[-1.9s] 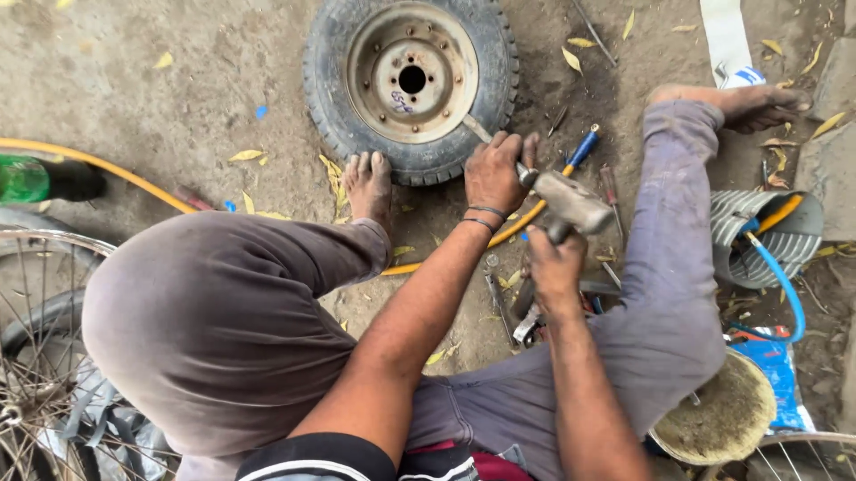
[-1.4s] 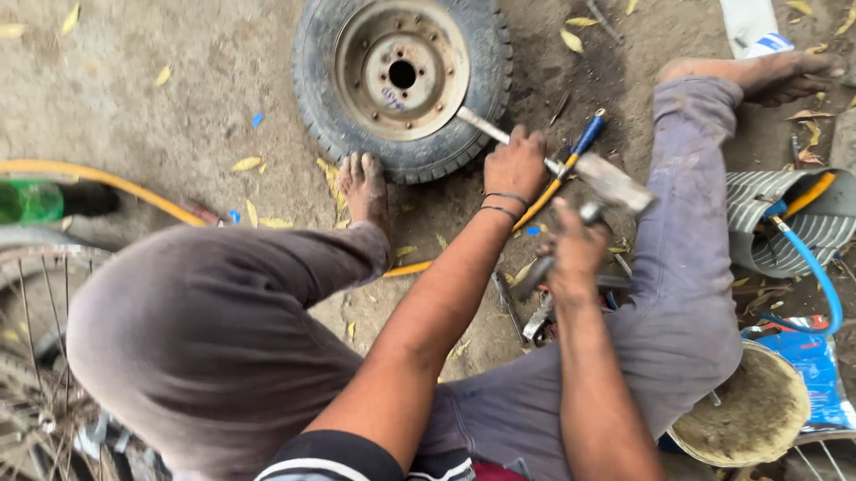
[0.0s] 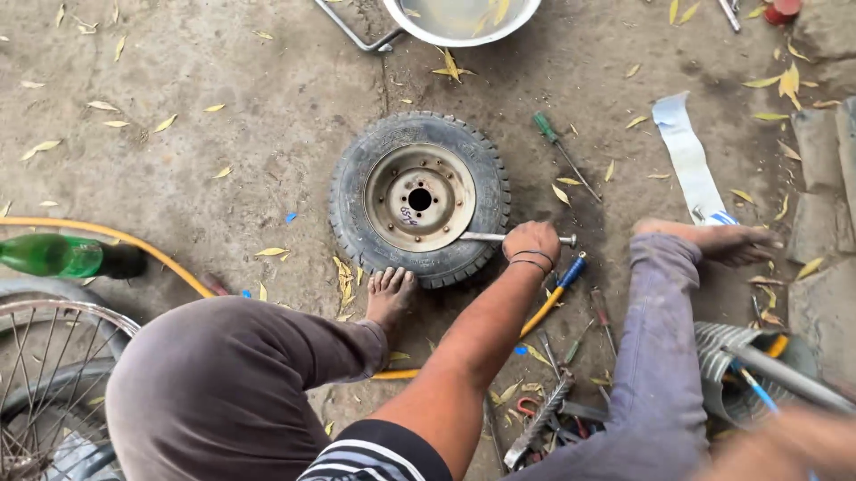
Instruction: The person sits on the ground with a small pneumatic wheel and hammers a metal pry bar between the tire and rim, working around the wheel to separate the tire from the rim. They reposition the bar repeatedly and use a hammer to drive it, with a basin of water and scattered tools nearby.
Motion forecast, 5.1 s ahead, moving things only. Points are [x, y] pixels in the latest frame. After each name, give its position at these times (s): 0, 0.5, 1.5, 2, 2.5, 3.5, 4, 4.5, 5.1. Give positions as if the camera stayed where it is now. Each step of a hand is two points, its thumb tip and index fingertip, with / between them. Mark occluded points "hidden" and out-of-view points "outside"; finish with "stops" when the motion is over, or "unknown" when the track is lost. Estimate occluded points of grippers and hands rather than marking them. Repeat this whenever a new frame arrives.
small wheel with grey tire and metal rim: [420, 199] [420, 199] [420, 199] [420, 199] [420, 199] [420, 199] [419, 193] [434, 182] [434, 181]
metal pry bar: [518, 238] [513, 242] [508, 253] [500, 261] [490, 266] [478, 271] [477, 273] [524, 231] [500, 256]
metal-handled hammer: [805, 387] [716, 332] [605, 317] [791, 402] [696, 364] [536, 336] [582, 347] [630, 361] [551, 336]
left hand: [547, 231]/[549, 237] [538, 238]/[537, 242] [536, 242]/[535, 251] [531, 263]/[533, 267] [516, 270]/[515, 275] [507, 278]/[507, 282] [458, 276]/[446, 217] [510, 234]/[491, 189] [533, 270]/[536, 274]
right hand: [811, 347]/[795, 351] [726, 285]/[721, 280] [598, 293]/[602, 299] [822, 364]/[810, 356] [730, 330]/[715, 325] [544, 318]/[546, 332] [580, 315]/[581, 330] [654, 333]/[642, 348] [541, 309]/[547, 318]

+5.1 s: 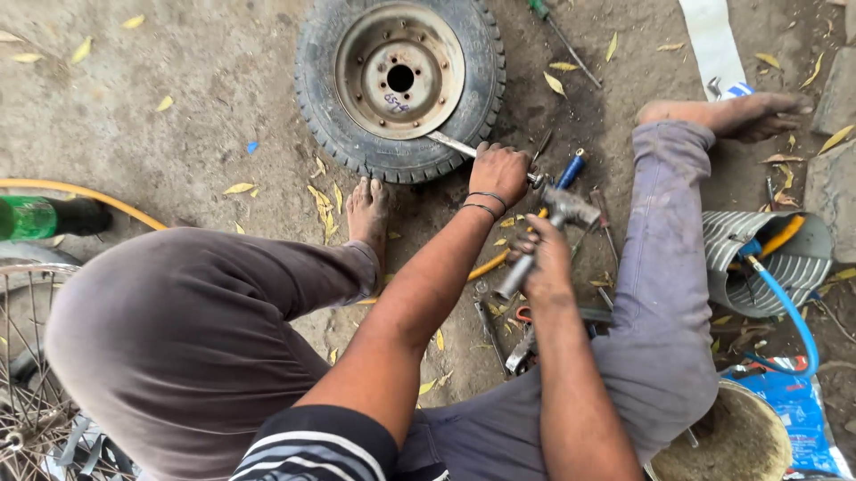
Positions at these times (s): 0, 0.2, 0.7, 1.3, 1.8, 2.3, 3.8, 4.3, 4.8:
small wheel with grey tire and metal rim: [400, 79] [400, 79] [400, 79] [400, 79] [395, 80] [389, 99] stops
metal pry bar: [484, 158] [486, 157] [475, 158] [472, 159] [477, 158] [501, 151] [488, 164] [481, 169] [469, 169]
metal-handled hammer: [544, 237] [637, 250] [555, 227] [530, 232] [571, 232] [736, 265] [562, 229] [712, 252] [671, 239]
left hand: [521, 169]/[525, 173] [520, 166]/[522, 172] [516, 171]/[519, 176] [496, 168]/[514, 143] [452, 179]/[425, 115] [525, 163]/[527, 141] [511, 174]/[514, 175] [511, 177]/[506, 177] [503, 183]/[503, 187]
right hand: [532, 210]/[539, 219] [659, 219]/[653, 229] [554, 201]/[554, 219] [521, 205]/[519, 224] [579, 200]/[568, 225] [800, 246]/[746, 252] [576, 210]/[575, 225] [740, 227]/[709, 232] [707, 203]/[684, 223]

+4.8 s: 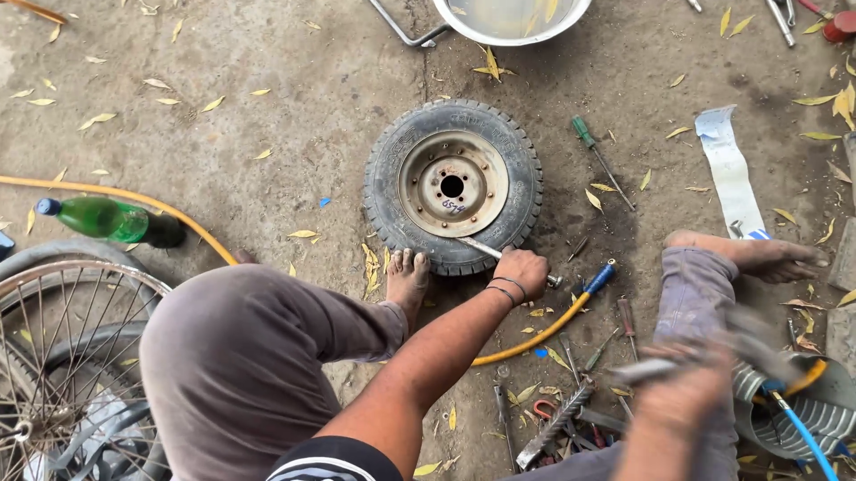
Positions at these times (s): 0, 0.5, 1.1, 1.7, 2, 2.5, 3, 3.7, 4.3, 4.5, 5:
metal pry bar: [508, 259] [500, 258] [532, 232] [537, 242] [533, 243] [526, 247] [516, 251] [494, 251] [486, 252] [492, 257] [547, 234]
metal-handled hammer: [695, 361] [561, 310] [617, 328] [592, 308] [688, 352] [580, 329] [565, 321] [569, 320] [551, 305] [587, 307] [678, 327]
left hand: [538, 278]/[537, 281] [509, 270]/[523, 241] [514, 254]/[485, 206] [568, 253]/[567, 255] [560, 255]/[561, 253] [548, 262]/[554, 258] [542, 266]/[544, 262] [526, 274]/[533, 270] [499, 271]/[519, 245] [469, 267]/[473, 210] [545, 247]/[535, 204]
right hand: [731, 332]/[709, 347] [557, 295]/[548, 312] [635, 310]/[613, 326] [595, 307]/[596, 312] [720, 336]/[698, 335] [591, 310]/[585, 320] [550, 302]/[557, 309] [581, 300]/[566, 317] [540, 299]/[537, 308] [578, 302]/[577, 311] [658, 315]/[667, 317]

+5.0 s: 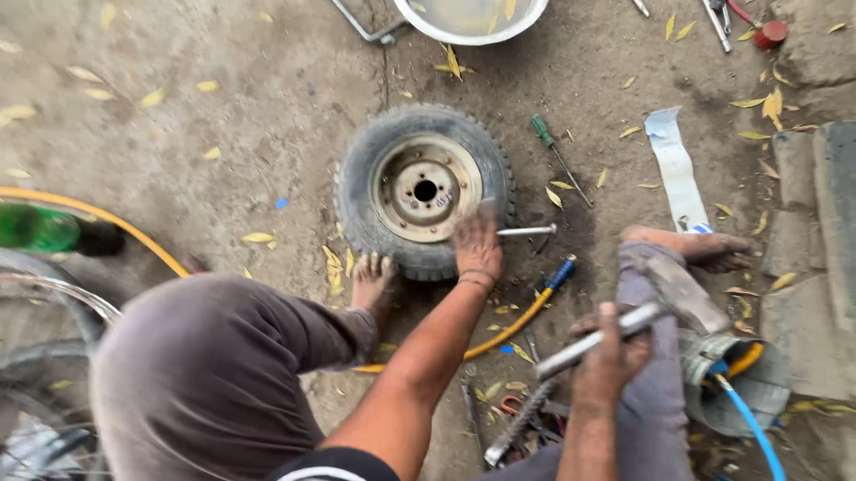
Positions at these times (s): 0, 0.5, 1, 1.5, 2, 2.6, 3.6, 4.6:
metal pry bar: [510, 232] [488, 259] [473, 264] [470, 264] [460, 266] [513, 221] [451, 265] [425, 268]
metal-handled hammer: [633, 321] [543, 319] [524, 326] [598, 354] [530, 329] [615, 352] [513, 338] [460, 363]
left hand: [508, 245]/[497, 203] [524, 272]/[525, 271] [509, 282]/[515, 282] [502, 284]/[510, 284] [438, 284]/[430, 221] [517, 231]/[528, 184] [492, 284]/[496, 284] [466, 324]/[464, 315]
right hand: [614, 310]/[623, 312] [533, 303]/[540, 304] [542, 305]/[537, 314] [604, 324]/[594, 335] [529, 304]/[529, 319] [634, 330]/[621, 342] [519, 316]/[520, 326] [447, 347]/[461, 324]

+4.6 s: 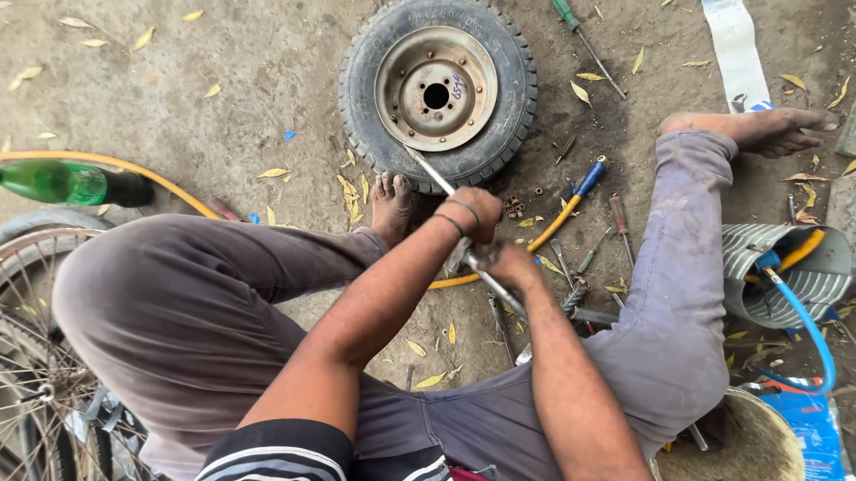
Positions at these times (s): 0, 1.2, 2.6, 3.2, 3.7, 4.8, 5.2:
small wheel with grey tire and metal rim: [437, 95] [453, 89] [387, 103] stops
metal pry bar: [443, 186] [571, 200] [551, 191] [480, 164] [478, 138] [488, 153] [493, 151]
metal-handled hammer: [487, 278] [496, 250] [496, 250] [496, 250] [494, 251] [563, 214] [682, 239]
left hand: [490, 240]/[487, 231] [496, 162]/[494, 67] [517, 129]/[522, 119] [511, 186]/[524, 177] [529, 132]/[502, 144] [525, 165]/[526, 166] [526, 159]/[526, 167]
right hand: [472, 264]/[485, 241] [551, 197]/[550, 208] [519, 208]/[529, 214] [498, 225]/[511, 220] [478, 252]/[498, 243] [551, 202]/[557, 216] [672, 208]/[653, 218]

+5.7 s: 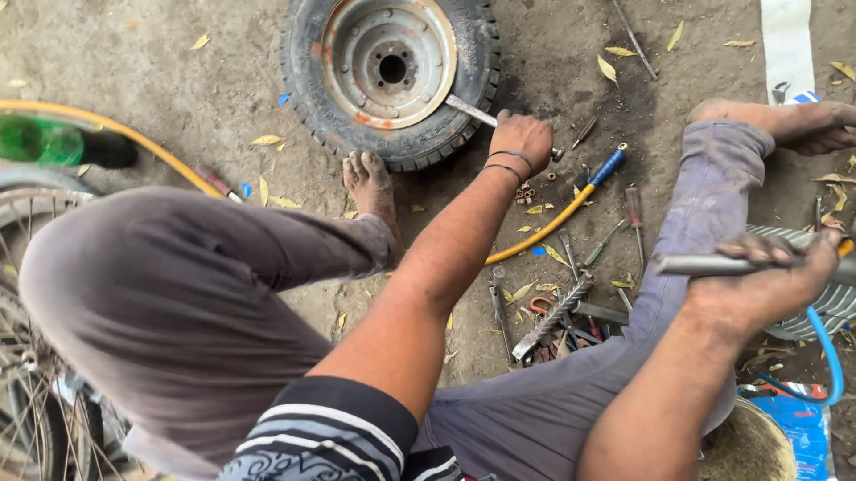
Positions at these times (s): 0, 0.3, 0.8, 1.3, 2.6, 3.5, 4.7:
metal pry bar: [503, 127] [501, 123] [487, 154] [502, 133] [493, 137] [488, 132] [473, 140]
metal-handled hammer: [769, 266] [555, 204] [729, 243] [579, 181] [567, 194] [601, 200] [546, 196]
left hand: [541, 135]/[542, 144] [540, 132]/[543, 137] [524, 177]/[522, 182] [547, 130]/[550, 137] [528, 135]/[530, 137] [523, 133]/[526, 135] [514, 145]/[519, 149]
right hand: [829, 219]/[790, 226] [548, 171]/[548, 187] [776, 209]/[738, 230] [578, 166]/[580, 176] [564, 183]/[568, 191] [626, 184]/[608, 192] [533, 197]/[537, 205]

